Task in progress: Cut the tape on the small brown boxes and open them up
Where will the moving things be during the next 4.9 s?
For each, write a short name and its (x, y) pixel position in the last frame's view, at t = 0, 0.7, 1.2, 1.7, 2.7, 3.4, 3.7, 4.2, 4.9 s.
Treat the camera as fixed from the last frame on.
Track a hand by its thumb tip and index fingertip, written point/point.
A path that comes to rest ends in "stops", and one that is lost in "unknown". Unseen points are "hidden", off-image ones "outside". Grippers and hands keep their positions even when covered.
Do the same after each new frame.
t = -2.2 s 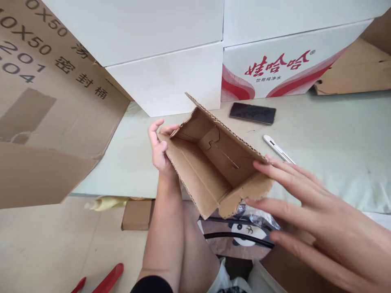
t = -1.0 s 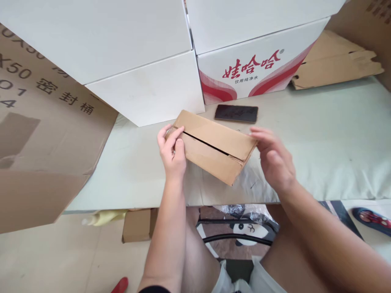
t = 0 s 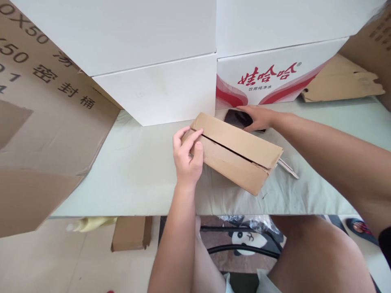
small brown cardboard box: (233, 153) (233, 154) (234, 153) (231, 153) (233, 153) (231, 153) (231, 151) (226, 151) (221, 146)
left hand: (200, 140)/(202, 132) (199, 140)/(201, 132) (199, 140)/(201, 132) (199, 140)/(201, 131) (198, 140)/(200, 131) (198, 141)/(200, 131) (198, 141)/(200, 131) (196, 139)/(194, 127) (267, 178)/(274, 173)
right hand: (242, 131)/(234, 108) (242, 131)/(234, 104) (241, 131)/(232, 106) (241, 126)/(240, 103) (242, 128)/(240, 106) (264, 111)/(259, 108) (307, 96)/(282, 98) (346, 133)/(324, 116) outside/(316, 160)

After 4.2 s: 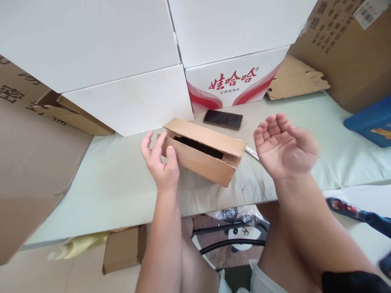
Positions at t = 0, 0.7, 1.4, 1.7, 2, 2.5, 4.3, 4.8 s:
left hand: (170, 145)/(168, 134) (219, 171)/(221, 166) (220, 180)/(221, 184) (194, 179)/(204, 191) (191, 200)/(198, 199) (219, 236)/(206, 226) (157, 262)/(143, 248) (143, 229)/(146, 222)
right hand: (285, 127)/(267, 115) (309, 168)/(245, 151) (304, 164)/(240, 150) (310, 163)/(243, 149) (371, 154)/(285, 140) unknown

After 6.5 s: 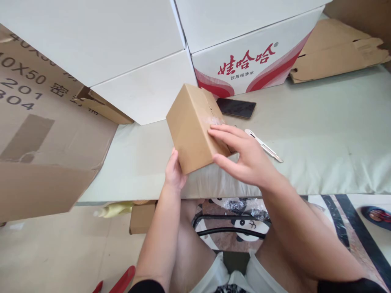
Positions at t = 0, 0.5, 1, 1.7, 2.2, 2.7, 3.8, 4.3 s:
small brown cardboard box: (195, 129) (202, 135) (201, 138) (206, 138) (201, 137) (204, 139) (198, 156) (208, 191)
white utility knife: (264, 146) (264, 146) (255, 140) (258, 149) (240, 155) (248, 165) (246, 142) (246, 142)
left hand: (174, 146)/(187, 141) (182, 155)/(181, 136) (198, 164)/(207, 147) (230, 173)/(233, 155) (229, 174)/(228, 152) (232, 177)/(224, 152) (156, 147)/(158, 148) (184, 149)/(189, 149)
right hand: (214, 155)/(207, 134) (204, 176)/(202, 173) (253, 145)/(254, 140) (232, 140)/(232, 139) (222, 147)/(221, 149) (230, 153)/(230, 159) (249, 132)/(246, 129) (242, 152)/(229, 173)

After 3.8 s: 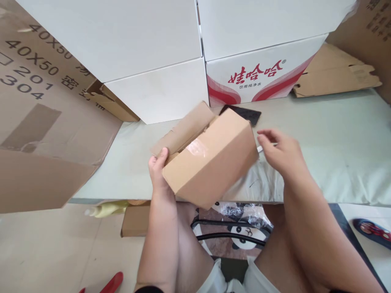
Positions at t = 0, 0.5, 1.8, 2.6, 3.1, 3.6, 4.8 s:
small brown cardboard box: (206, 157) (217, 191) (218, 191) (205, 152) (197, 141) (195, 150) outside
left hand: (168, 146)/(168, 147) (194, 150)/(197, 151) (177, 159)/(191, 158) (165, 144)/(175, 142) (159, 146)/(168, 143) (152, 150)/(166, 143) (181, 149)/(194, 148)
right hand: (257, 138)/(254, 135) (259, 154)/(240, 175) (268, 128)/(265, 124) (259, 135)/(262, 120) (215, 168)/(212, 161) (205, 193)/(206, 191) outside

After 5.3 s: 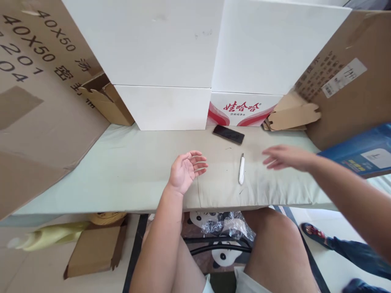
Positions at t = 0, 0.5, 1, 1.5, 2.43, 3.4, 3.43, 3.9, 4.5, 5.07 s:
small brown cardboard box: (107, 101) (107, 101) (107, 102) (195, 191) (206, 168) (196, 144) (199, 144) (220, 149) (220, 149) (213, 151)
left hand: (190, 153)/(199, 154) (136, 163)/(139, 166) (119, 167)/(121, 171) (102, 172)/(109, 163) (180, 151)/(173, 139) (163, 149)/(181, 156) (167, 150)/(186, 158) (204, 162)/(202, 176) (185, 154)/(179, 148) (213, 173)/(215, 161)
right hand: (260, 145)/(266, 151) (150, 149)/(149, 148) (103, 115)/(98, 114) (223, 212)/(216, 221) (237, 173)/(232, 165) (241, 182)/(234, 156) (239, 184)/(233, 158) (240, 175)/(232, 166) (231, 177)/(229, 165) (236, 168)/(242, 157)

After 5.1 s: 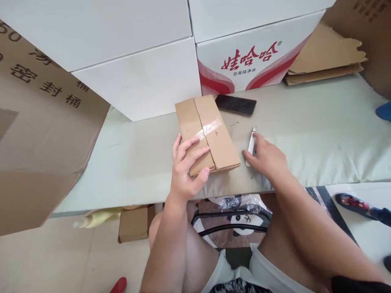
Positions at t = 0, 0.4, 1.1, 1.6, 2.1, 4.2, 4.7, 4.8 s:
small brown cardboard box: (206, 136) (218, 139) (234, 142) (231, 142) (235, 140) (237, 197) (234, 197) (237, 191)
white utility knife: (251, 146) (332, 128) (289, 177) (269, 177) (304, 159) (252, 134) stops
left hand: (207, 166)/(209, 149) (221, 173)/(223, 157) (244, 180)/(246, 163) (242, 180)/(242, 163) (244, 187)/(223, 149) (178, 167)/(203, 138) (183, 185)/(191, 140) (183, 166)/(186, 142)
right hand: (245, 149)/(252, 133) (281, 136)/(286, 124) (255, 157)/(254, 148) (245, 158)/(244, 157) (326, 162)/(323, 167) (297, 134)/(286, 149) (293, 137)/(283, 148) (298, 136)/(289, 148)

